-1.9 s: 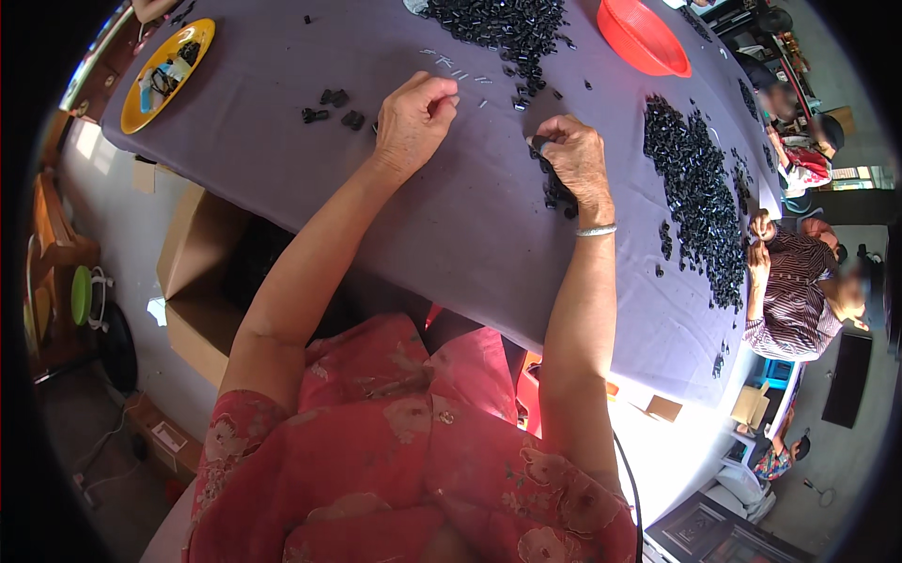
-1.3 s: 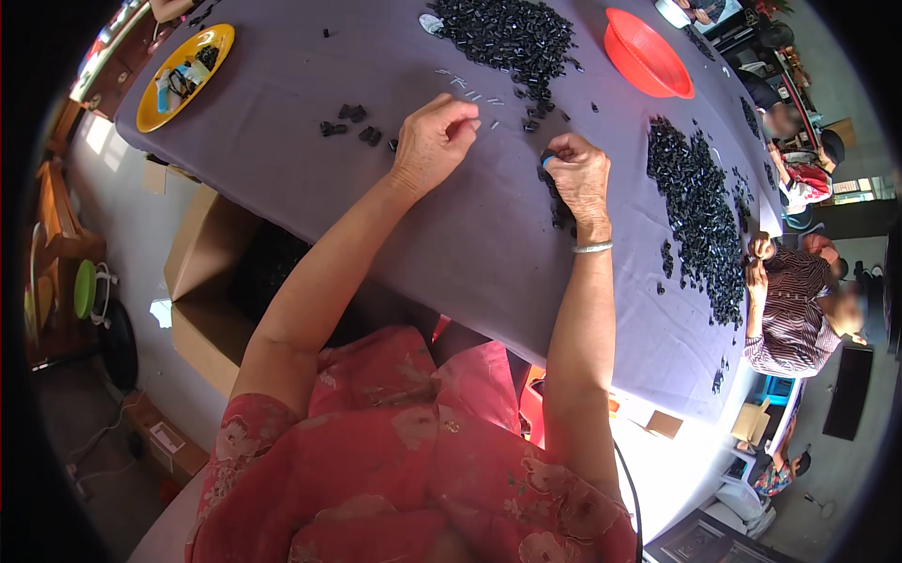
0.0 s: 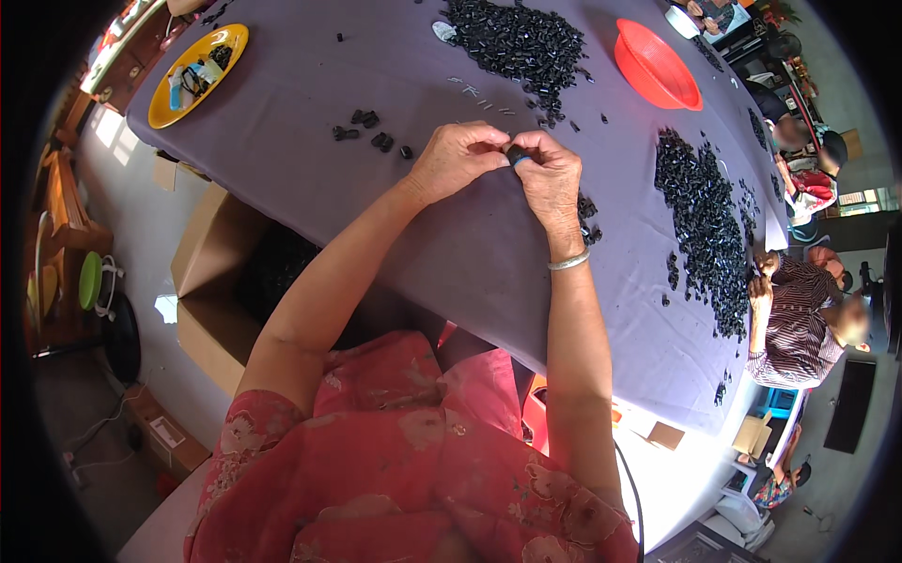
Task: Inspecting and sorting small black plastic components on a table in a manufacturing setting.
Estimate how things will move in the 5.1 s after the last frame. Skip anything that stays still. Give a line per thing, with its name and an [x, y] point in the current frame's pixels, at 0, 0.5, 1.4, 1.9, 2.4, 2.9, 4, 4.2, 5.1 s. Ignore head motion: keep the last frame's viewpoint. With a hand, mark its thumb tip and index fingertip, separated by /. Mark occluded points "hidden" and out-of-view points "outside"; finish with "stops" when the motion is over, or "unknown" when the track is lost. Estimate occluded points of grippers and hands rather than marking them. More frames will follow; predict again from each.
small black plastic clip piece: [506, 148] [500, 141] [458, 98] [475, 111] [456, 93] [452, 93] [511, 145] stops
left hand: [501, 158]/[506, 143] [497, 151]/[501, 140] [458, 102]/[456, 96] [477, 116]/[475, 109] [456, 98]/[453, 92] [454, 97]/[451, 90] [507, 153]/[508, 145] [509, 154]/[510, 145] [503, 156]/[501, 152]
right hand: [516, 156]/[513, 144] [522, 152]/[512, 139] [568, 140]/[564, 135] [583, 154]/[580, 139] [521, 140]/[515, 129] [470, 125]/[471, 116] [522, 137]/[522, 136] [522, 140]/[523, 142] [518, 143]/[517, 141]

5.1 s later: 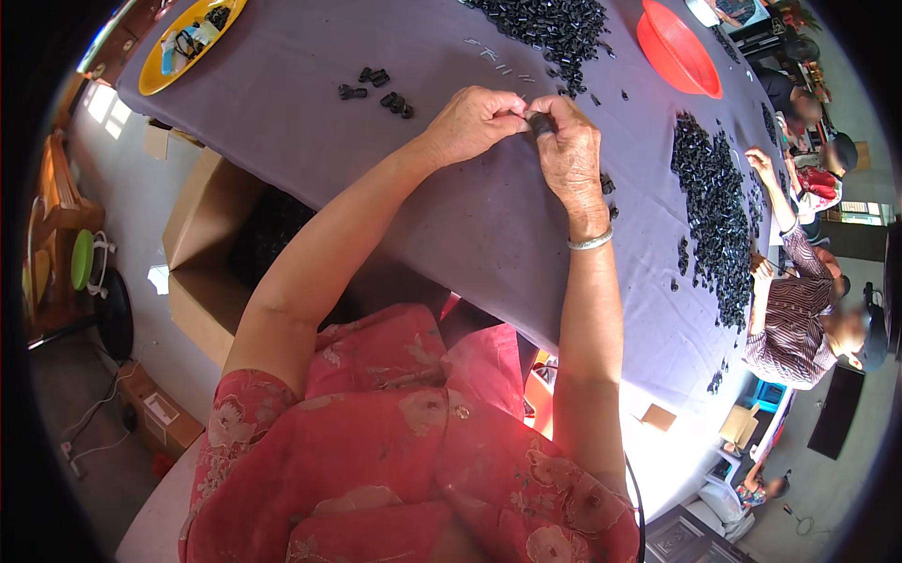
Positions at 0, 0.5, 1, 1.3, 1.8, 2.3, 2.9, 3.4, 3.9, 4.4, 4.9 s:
small black plastic clip piece: hidden hidden hidden hidden hidden hidden hidden [549, 102] [543, 107] [533, 108] [529, 125]
left hand: [520, 124]/[517, 120] [523, 115]/[522, 109] [527, 111]/[527, 105] [522, 107]/[520, 100] [525, 111]/[519, 108] [522, 106]/[526, 103] [528, 105]/[532, 103] [526, 110]/[530, 104] [529, 118]/[530, 112] [527, 120]/[529, 105] [520, 136]/[527, 108]
right hand: [537, 112]/[536, 110] [599, 104]/[594, 96] [603, 144]/[594, 118] [595, 141]/[588, 124] [588, 143]/[576, 118] [582, 128]/[569, 102] [574, 123]/[570, 108] [563, 108]/[554, 92] [554, 112]/[548, 98] [557, 133]/[538, 103] [543, 130]/[532, 113]

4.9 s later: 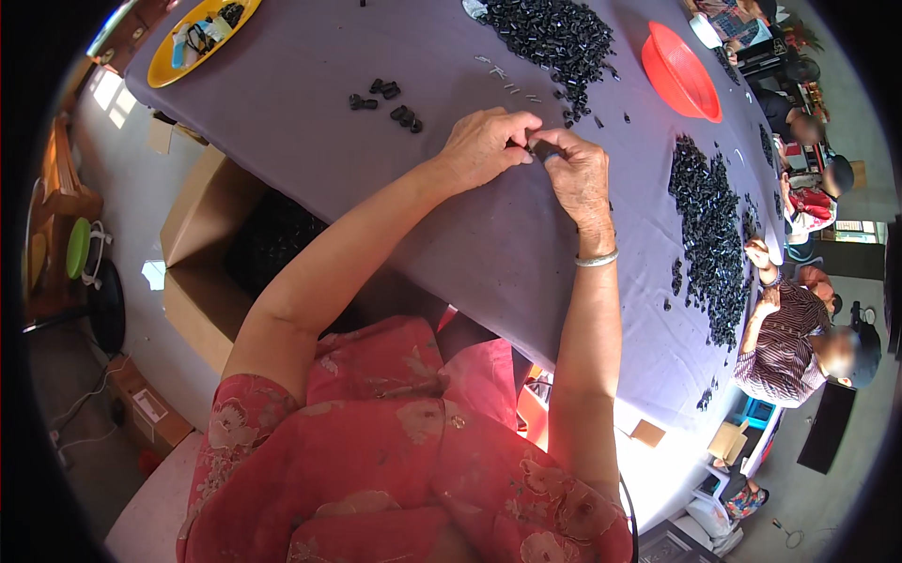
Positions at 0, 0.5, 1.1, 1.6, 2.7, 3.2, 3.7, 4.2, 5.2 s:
left hand: [524, 155]/[533, 128] [517, 157]/[534, 128] [516, 159]/[536, 128] [516, 154]/[530, 130] [413, 92]/[421, 78] [414, 117]/[417, 89] [414, 88]/[422, 70] [506, 127]/[515, 115] [524, 154]/[529, 128]
right hand: [547, 150]/[538, 133] [527, 153]/[528, 148] [526, 155]/[532, 158] [534, 146]/[533, 151] [601, 140]/[598, 134] [596, 139]/[594, 133] [603, 136]/[599, 133] [585, 156]/[574, 138] [538, 144]/[534, 135]

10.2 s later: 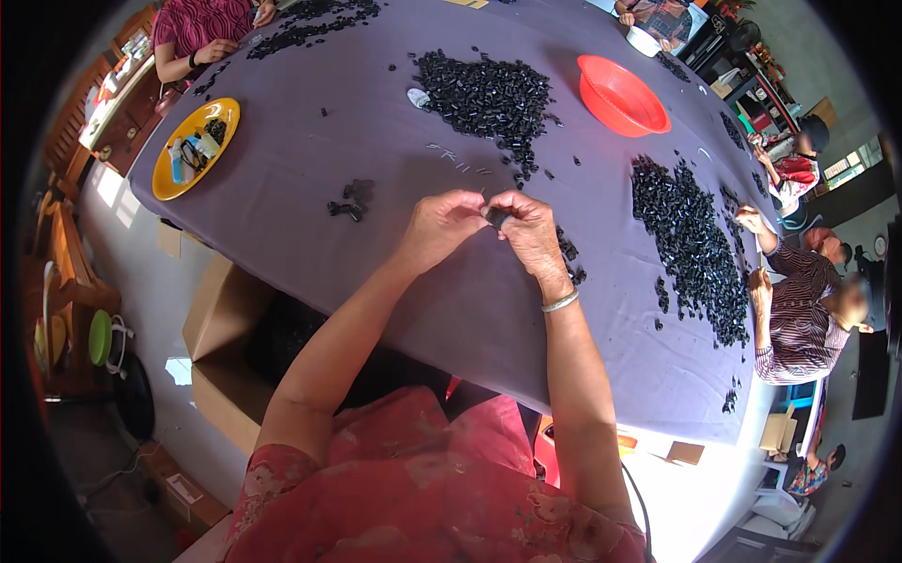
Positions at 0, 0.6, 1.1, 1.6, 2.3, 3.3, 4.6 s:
small black plastic clip piece: [483, 211] [445, 176] [467, 184] [471, 185] stops
thin metal pin: hidden [480, 191] [482, 181] [483, 170] [473, 188] hidden [476, 188]
left hand: [481, 221]/[483, 204] [446, 179]/[444, 171] [468, 189]/[467, 178] [468, 190]/[468, 183] [469, 198]/[471, 189] [467, 200]/[468, 192] [473, 195]/[472, 188]
right hand: [487, 211]/[486, 209] [526, 191]/[520, 184] [491, 182]/[496, 186] [495, 176]/[490, 167] [484, 186]/[479, 176] [477, 190]/[473, 183] [564, 240]/[555, 230]

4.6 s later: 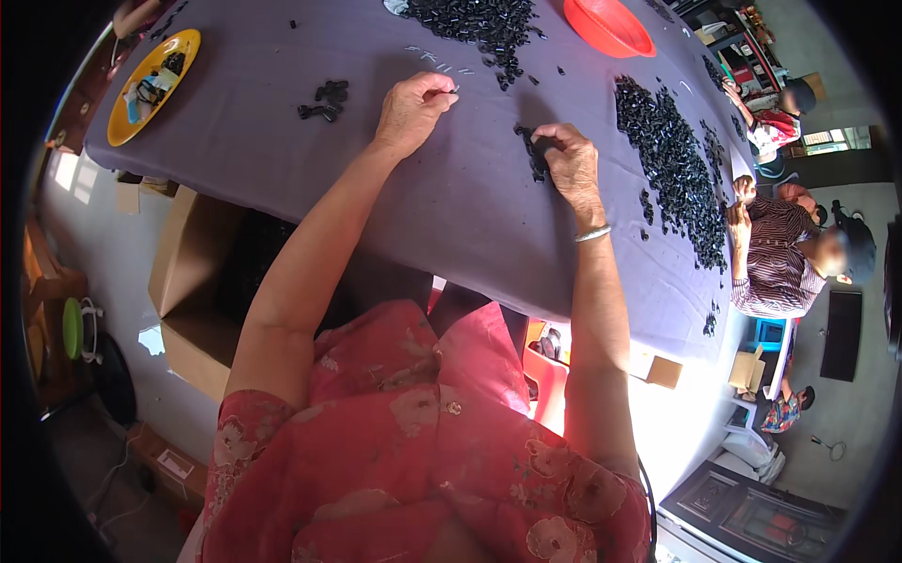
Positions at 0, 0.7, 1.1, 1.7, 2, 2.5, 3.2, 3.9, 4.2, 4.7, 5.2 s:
small black plastic clip piece: [454, 91] [456, 93] [462, 94] [463, 94] [463, 97] [466, 101] [460, 97] [466, 102] [464, 101] [463, 114] [461, 120]
small black plastic clip piece: hidden hidden hidden [492, 103] [484, 99] [473, 92] [464, 92] [469, 98] [468, 98] [467, 111] [465, 116]
left hand: [454, 97]/[453, 91] [457, 99]/[454, 92] [460, 99]/[458, 93] [461, 102]/[460, 95] [460, 104]/[460, 96] [459, 107]/[459, 101] [459, 104]/[460, 87] [460, 108]/[464, 81] [459, 106]/[462, 78] [458, 120]/[466, 89] [452, 124]/[463, 93]
right hand: [548, 145]/[538, 135] [533, 148]/[529, 133] [527, 139]/[517, 120] [500, 108]/[490, 100] [496, 101]/[490, 89] [487, 93]/[486, 85] [482, 109]/[469, 84] [489, 115]/[468, 92] [487, 114]/[466, 92] [479, 114]/[468, 105] [465, 111]/[464, 111]

